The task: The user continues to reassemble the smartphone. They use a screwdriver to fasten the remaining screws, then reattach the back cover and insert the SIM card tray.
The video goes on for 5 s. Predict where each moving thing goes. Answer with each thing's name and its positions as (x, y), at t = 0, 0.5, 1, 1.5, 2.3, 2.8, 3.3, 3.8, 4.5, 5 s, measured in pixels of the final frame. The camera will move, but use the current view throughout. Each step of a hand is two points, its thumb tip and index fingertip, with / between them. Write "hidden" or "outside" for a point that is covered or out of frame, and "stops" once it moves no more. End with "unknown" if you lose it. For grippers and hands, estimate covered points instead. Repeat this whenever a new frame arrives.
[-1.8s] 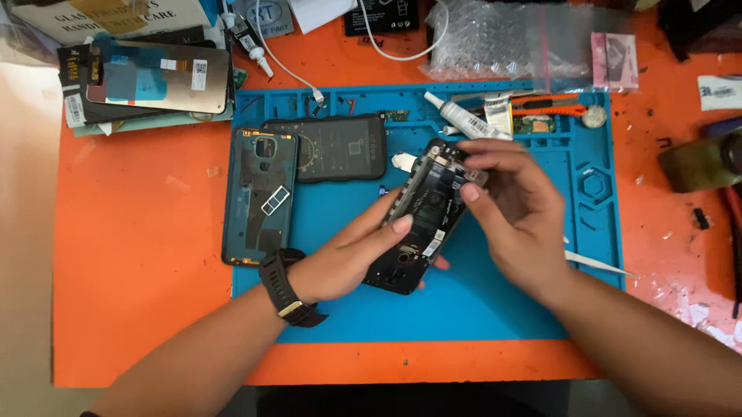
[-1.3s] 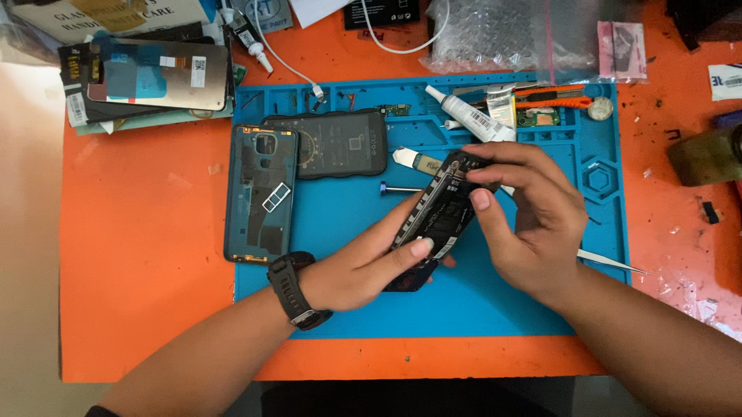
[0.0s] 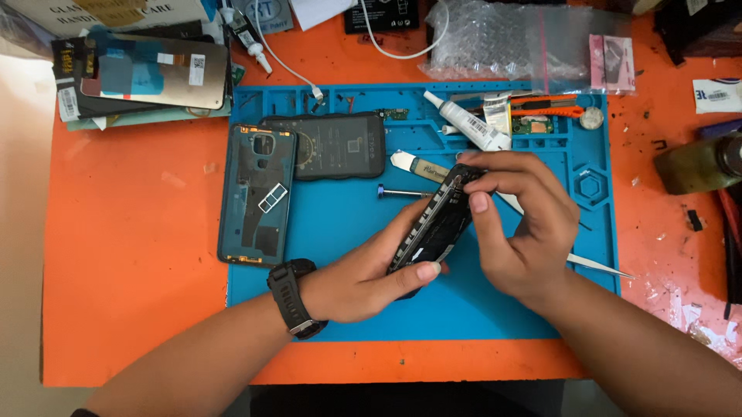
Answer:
opened black smartphone: (436, 228) (431, 234) (431, 244) (430, 241) (432, 245) (434, 246) (434, 230) stops
left hand: (429, 266)/(443, 195) (428, 261)/(444, 195) (436, 276)/(456, 204) (434, 278)/(452, 207) (437, 278)/(460, 211) (437, 280)/(464, 223) (418, 263)/(444, 197) (419, 256)/(449, 199) (413, 244)/(436, 192) (415, 244)/(441, 198)
right hand: (478, 190)/(470, 187) (471, 187)/(461, 181) (476, 197)/(470, 193) (479, 195)/(470, 191) (475, 198)/(474, 189) (482, 203)/(481, 193) (488, 232)/(480, 214) (482, 220)/(488, 178) (449, 256)/(439, 206) (459, 236)/(449, 186)

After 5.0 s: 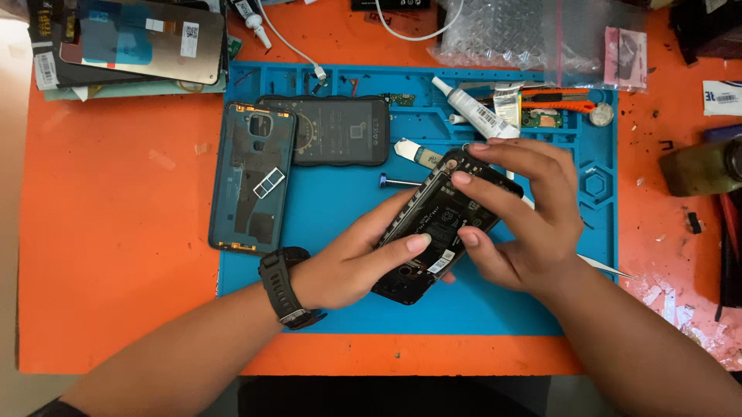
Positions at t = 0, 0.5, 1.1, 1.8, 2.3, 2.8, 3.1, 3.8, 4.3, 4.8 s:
opened black smartphone: (445, 225) (448, 243) (449, 242) (450, 241) (436, 157) (397, 188) (398, 192) (398, 192) (397, 194) (391, 185)
left hand: (421, 237)/(447, 190) (434, 263)/(460, 219) (431, 247)/(460, 219) (435, 253)/(460, 215) (396, 225)/(389, 157) (388, 218)/(390, 174) (395, 216)/(386, 237) (396, 212)/(391, 231) (393, 209)/(407, 184) (389, 206)/(396, 185)
right hand: (467, 231)/(459, 178) (473, 203)/(454, 191) (455, 217)/(450, 193) (468, 198)/(447, 187) (517, 153)/(515, 135) (472, 202)/(471, 171) (482, 199)/(479, 173) (486, 193)/(478, 172) (483, 190)/(473, 172) (473, 192)/(484, 153)

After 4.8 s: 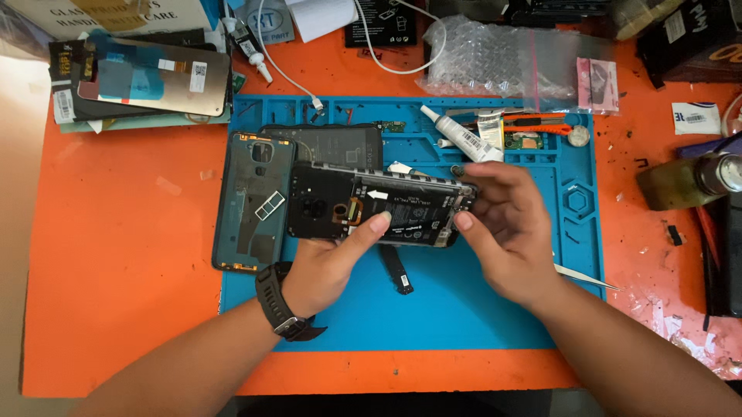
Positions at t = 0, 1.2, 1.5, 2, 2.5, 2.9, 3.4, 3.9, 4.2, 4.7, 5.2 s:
opened black smartphone: (381, 205) (383, 211) (383, 213) (382, 214) (371, 202) (370, 199) (367, 201) (363, 201) (363, 193) (370, 202) (374, 203)
left hand: (380, 224)/(386, 205) (380, 228)/(385, 196) (378, 227)/(382, 193) (377, 233)/(378, 194) (368, 217)/(365, 181) (378, 232)/(368, 188) (383, 224)/(376, 186) (376, 218)/(368, 176) (375, 223)/(380, 188) (381, 232)/(380, 182) (389, 233)/(393, 189)
right hand: (458, 210)/(466, 174) (465, 211)/(462, 191) (463, 211)/(460, 192) (464, 217)/(464, 200) (411, 259)/(462, 174) (418, 247)/(458, 206) (409, 270)/(449, 220) (435, 248)/(438, 224) (454, 227)/(479, 200) (473, 226)/(451, 215) (464, 224)/(454, 219)

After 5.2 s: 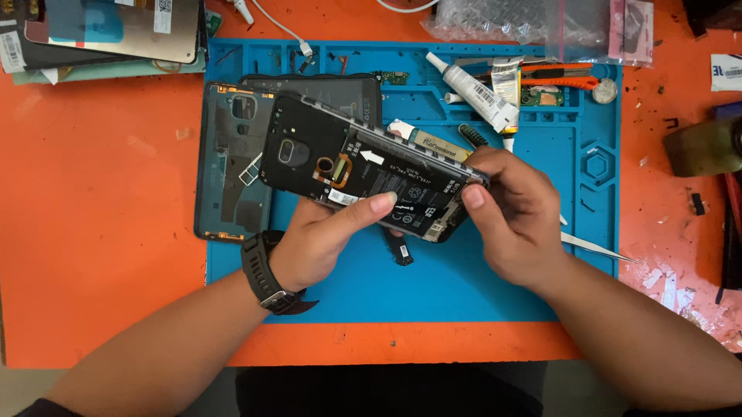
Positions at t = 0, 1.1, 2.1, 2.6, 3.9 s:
opened black smartphone: (371, 167) (426, 210) (419, 207) (397, 209) (405, 212)
metal screwdriver with blue cap: hidden (395, 162) (395, 162) hidden (557, 103)
left hand: (388, 200)/(393, 150) (422, 236)/(436, 176) (423, 248)/(419, 175) (396, 205)/(405, 144) (406, 226)/(414, 157)
right hand: (472, 191)/(461, 185) (468, 166)/(457, 157) (454, 162)/(443, 170) (499, 120)/(503, 125) (518, 108)/(518, 114)

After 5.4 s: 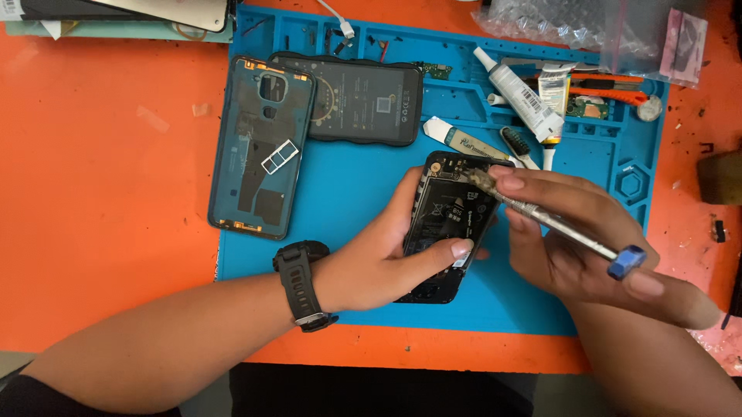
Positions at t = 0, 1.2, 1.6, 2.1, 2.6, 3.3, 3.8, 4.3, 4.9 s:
opened black smartphone: (450, 227) (450, 227) (450, 227) (449, 228) (444, 230) (438, 243) (443, 251) stops
metal screwdriver with blue cap: (547, 218) (546, 217) (554, 221) (545, 219) (512, 226) (521, 199) (555, 205) (544, 209) (540, 197)
left hand: (461, 246)/(464, 174) (459, 245)/(464, 170) (458, 247)/(463, 172) (459, 245)/(465, 172) (460, 236)/(470, 174) (462, 235)/(467, 194) (468, 245)/(480, 205) stops
right hand: (515, 214)/(519, 190) (518, 216)/(515, 188) (520, 216)/(517, 188) (518, 216)/(532, 195) (510, 257)/(543, 273) (502, 204)/(569, 227) (530, 208)/(634, 223) (542, 235)/(616, 232) (532, 201)/(612, 212)

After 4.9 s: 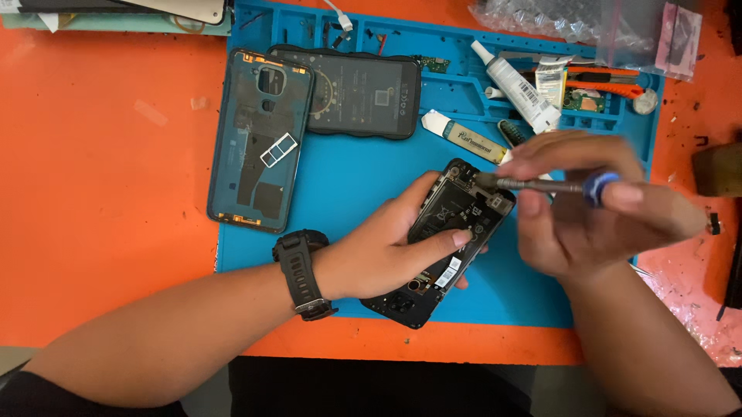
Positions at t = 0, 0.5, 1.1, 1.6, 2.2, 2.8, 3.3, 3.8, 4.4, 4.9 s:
opened black smartphone: (439, 242) (439, 242) (451, 288) (453, 281) (444, 229) (458, 255) (436, 227) (458, 240) (447, 229) (440, 216)
metal screwdriver with blue cap: (538, 185) (535, 181) (537, 123) (444, 164) (452, 161) (452, 161) (452, 161) (452, 161) hidden hidden
silver tweezers: hidden hidden hidden hidden (600, 245) (600, 245) (600, 245) (658, 251) hidden (544, 122)
left hand: (468, 233)/(472, 199) (465, 234)/(476, 195) (462, 301)/(490, 273) (464, 292)/(491, 255) (455, 225)/(465, 178) (460, 267)/(483, 223) (446, 215)/(452, 178) (470, 236)/(482, 182) (446, 202)/(455, 152) (435, 189)/(454, 164)
right hand: (529, 190)/(608, 197) (507, 198)/(607, 187) (519, 125)/(590, 92) (453, 173)/(456, 173) (508, 157)/(506, 166) (536, 123)/(542, 128) (608, 247)/(637, 206) (627, 257)/(618, 246) (597, 175)/(629, 161) (506, 180)/(530, 170)

